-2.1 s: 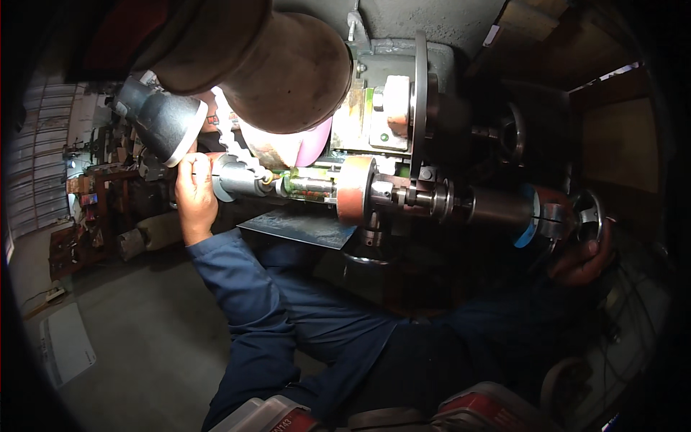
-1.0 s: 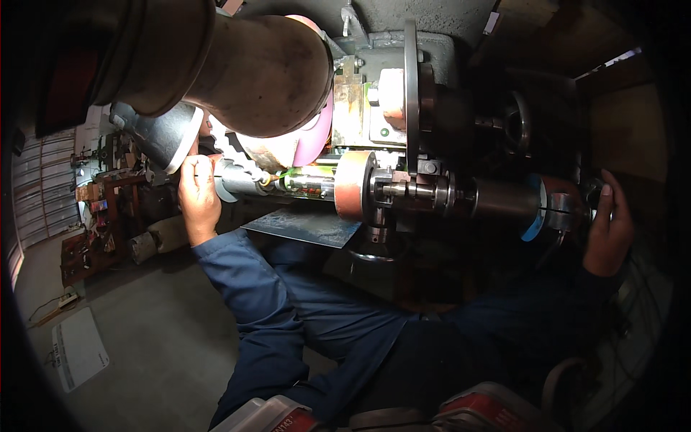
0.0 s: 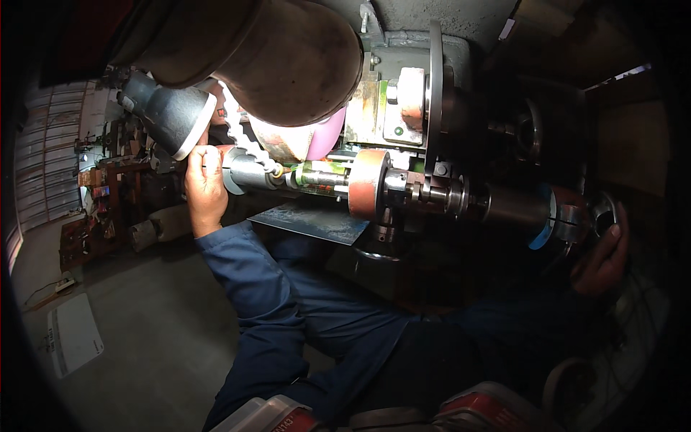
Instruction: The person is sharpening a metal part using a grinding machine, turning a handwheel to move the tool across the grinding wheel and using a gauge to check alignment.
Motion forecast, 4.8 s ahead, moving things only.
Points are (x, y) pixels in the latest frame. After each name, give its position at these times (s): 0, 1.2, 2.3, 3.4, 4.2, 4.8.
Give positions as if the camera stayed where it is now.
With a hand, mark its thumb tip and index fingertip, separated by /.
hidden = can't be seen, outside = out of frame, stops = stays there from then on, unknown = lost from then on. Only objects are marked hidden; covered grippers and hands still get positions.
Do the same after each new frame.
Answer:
right hand: (618, 228)/(620, 205) (617, 211)/(616, 193) (611, 186)/(607, 179) (610, 184)/(603, 177) (610, 186)/(603, 178) (615, 225)/(614, 201)

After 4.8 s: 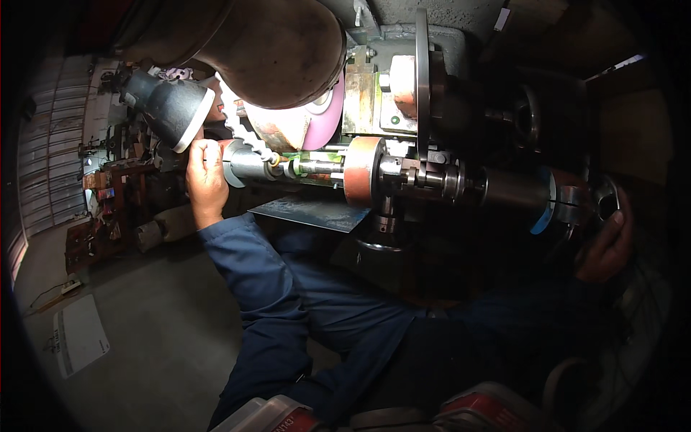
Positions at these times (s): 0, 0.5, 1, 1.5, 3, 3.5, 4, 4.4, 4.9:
chrome spoked handwheel: (606, 201) (604, 209) (586, 186) (588, 190) (598, 190) (597, 186) (592, 190) (593, 193) (602, 206)
grinder work spindle assembly with orange collar: (363, 172) (359, 164) (353, 139) (358, 135) (367, 134) (368, 134) (362, 138) (364, 139) (364, 166)
left hand: (213, 143)/(218, 145) (207, 231)/(200, 225) (409, 238)/(378, 215) (396, 231)/(377, 200) (362, 203)/(374, 197) (351, 200)/(363, 197) (264, 262)/(263, 257) (256, 245)/(249, 249) (220, 133)/(221, 122)
right hand: (619, 210)/(617, 186) (611, 235)/(628, 208) (590, 150)/(600, 140) (604, 151)/(602, 148) (613, 178)/(617, 154) (613, 171)/(616, 147) (603, 150)/(601, 143) (607, 167)/(606, 151) (612, 202)/(619, 177)

